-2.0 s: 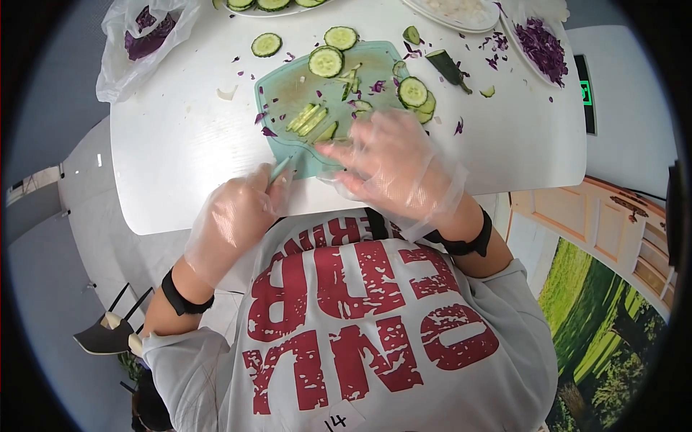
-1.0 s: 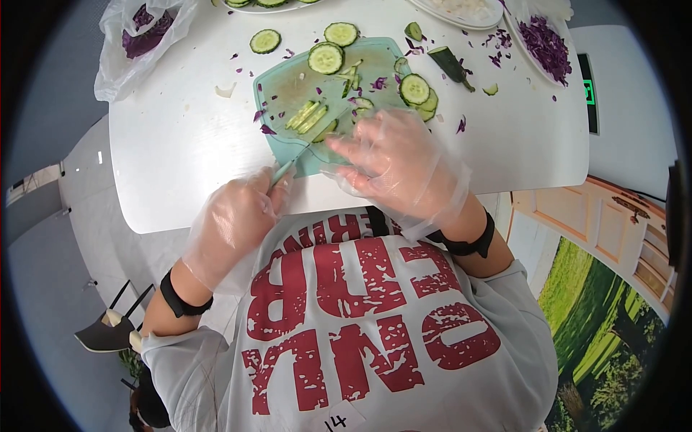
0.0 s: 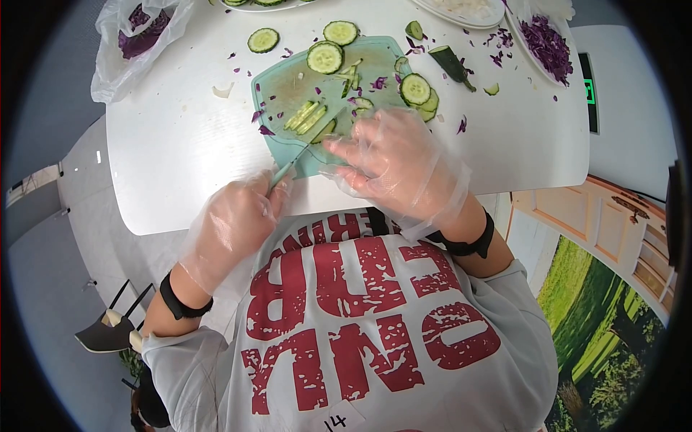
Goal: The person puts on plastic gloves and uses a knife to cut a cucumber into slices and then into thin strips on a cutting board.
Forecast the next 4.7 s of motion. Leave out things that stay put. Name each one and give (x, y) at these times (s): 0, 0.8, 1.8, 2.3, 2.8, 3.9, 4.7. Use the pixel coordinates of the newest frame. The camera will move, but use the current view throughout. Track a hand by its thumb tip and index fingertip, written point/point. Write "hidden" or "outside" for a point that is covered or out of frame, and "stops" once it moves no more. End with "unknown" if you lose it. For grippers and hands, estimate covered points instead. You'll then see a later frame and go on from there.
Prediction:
small knife with teal handle: (301, 154) (300, 156) (295, 143) (294, 147) (283, 148) (296, 153) (249, 127)
left hand: (278, 184)/(274, 182) (279, 186)/(278, 180) (285, 176)/(270, 195) (279, 183)/(275, 183) (266, 186)/(255, 195) (279, 188)/(269, 197) (241, 157)/(240, 176)
right hand: (344, 176)/(333, 149) (342, 176)/(334, 151) (346, 173)/(336, 144) (339, 172)/(326, 134) (339, 173)/(320, 137) (342, 174)/(327, 143) (345, 169)/(332, 143)

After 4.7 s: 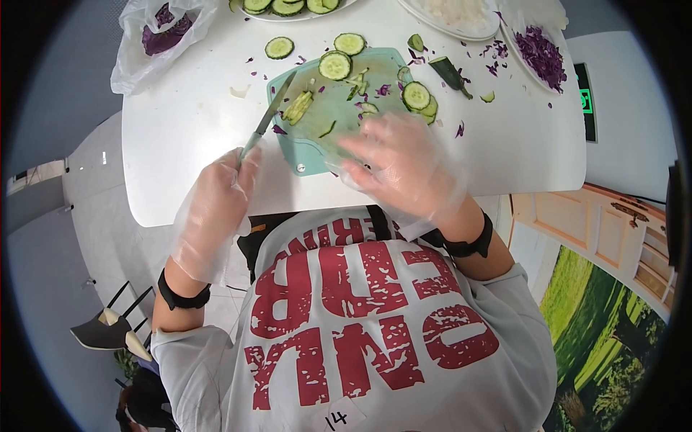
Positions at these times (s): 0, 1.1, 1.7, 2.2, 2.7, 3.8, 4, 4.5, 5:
small knife with teal handle: (263, 126) (272, 141) (295, 145) (292, 110) (267, 0) (292, 123) (295, 137) (284, 143) (279, 131)
bunch of thin cucumber strips: (297, 107) (303, 108) (315, 106) (321, 62) outside outside stops
round cucumber slice: (416, 96) (416, 96) (416, 96) (416, 96) (416, 96) (416, 96) (418, 95) (425, 97) (364, 102)
left hand: (254, 153)/(251, 173) (257, 159)/(262, 178) (280, 164)/(287, 189) (271, 118)/(270, 172) (259, 3)/(250, 28) (271, 144)/(265, 177) (266, 166)/(259, 187) (267, 172)/(258, 193) (262, 168)/(259, 191)
right hand: (351, 167)/(340, 142) (342, 163)/(331, 132) (333, 156)/(324, 122) (354, 95)/(343, 50) (410, 93)/(407, 53) (437, 109)/(436, 78) (419, 111)/(419, 81) (420, 97)/(417, 84) (382, 107)/(379, 99)

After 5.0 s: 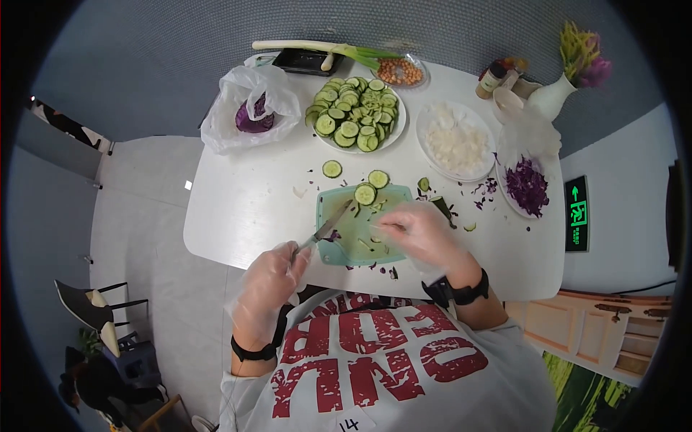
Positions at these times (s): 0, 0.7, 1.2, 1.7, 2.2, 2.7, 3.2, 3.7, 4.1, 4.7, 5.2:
small knife with teal handle: (322, 232) (311, 228) (332, 236) (324, 229) (334, 236) (336, 238) (335, 240) (336, 242) (335, 242) (340, 236) (337, 232)
round cucumber slice: (377, 226) (355, 227) stops
left hand: (307, 251)/(300, 264) (296, 248)/(296, 246) (313, 253)/(308, 253) (304, 248)/(302, 247) (313, 256)/(311, 256) (316, 258)/(309, 259) (319, 259)/(310, 260) (317, 261)/(311, 260) (318, 262)/(311, 261) (324, 254)/(316, 255) (324, 252)/(316, 252)
right hand: (386, 232)/(386, 226) (378, 241)/(370, 218) (381, 256)/(365, 233) (380, 256)/(364, 232) (378, 257)/(362, 232) stops

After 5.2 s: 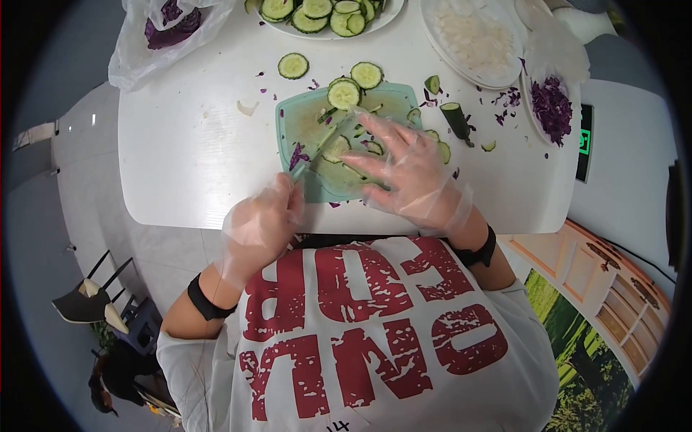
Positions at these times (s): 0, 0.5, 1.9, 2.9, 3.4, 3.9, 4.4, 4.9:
small knife with teal handle: (311, 158) (311, 171) (308, 174) (316, 169) (316, 162) (315, 176) stops
left hand: (297, 190)/(285, 192) (292, 201)/(283, 204) (286, 204)/(278, 208) (297, 199)/(283, 206) (295, 197)/(285, 201) (295, 206)/(285, 207) stops

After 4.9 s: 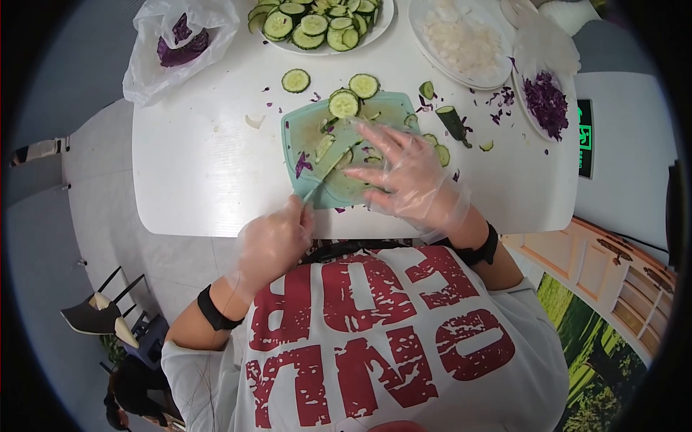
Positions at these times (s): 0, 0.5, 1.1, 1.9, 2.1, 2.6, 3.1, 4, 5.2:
left hand: (306, 211)/(293, 214) (304, 209)/(292, 217) (308, 203)/(298, 207) (300, 218)/(292, 222) (302, 214)/(295, 218) (311, 227)/(302, 228) (295, 231)/(285, 233) (296, 200)/(283, 203) (293, 194)/(280, 199)

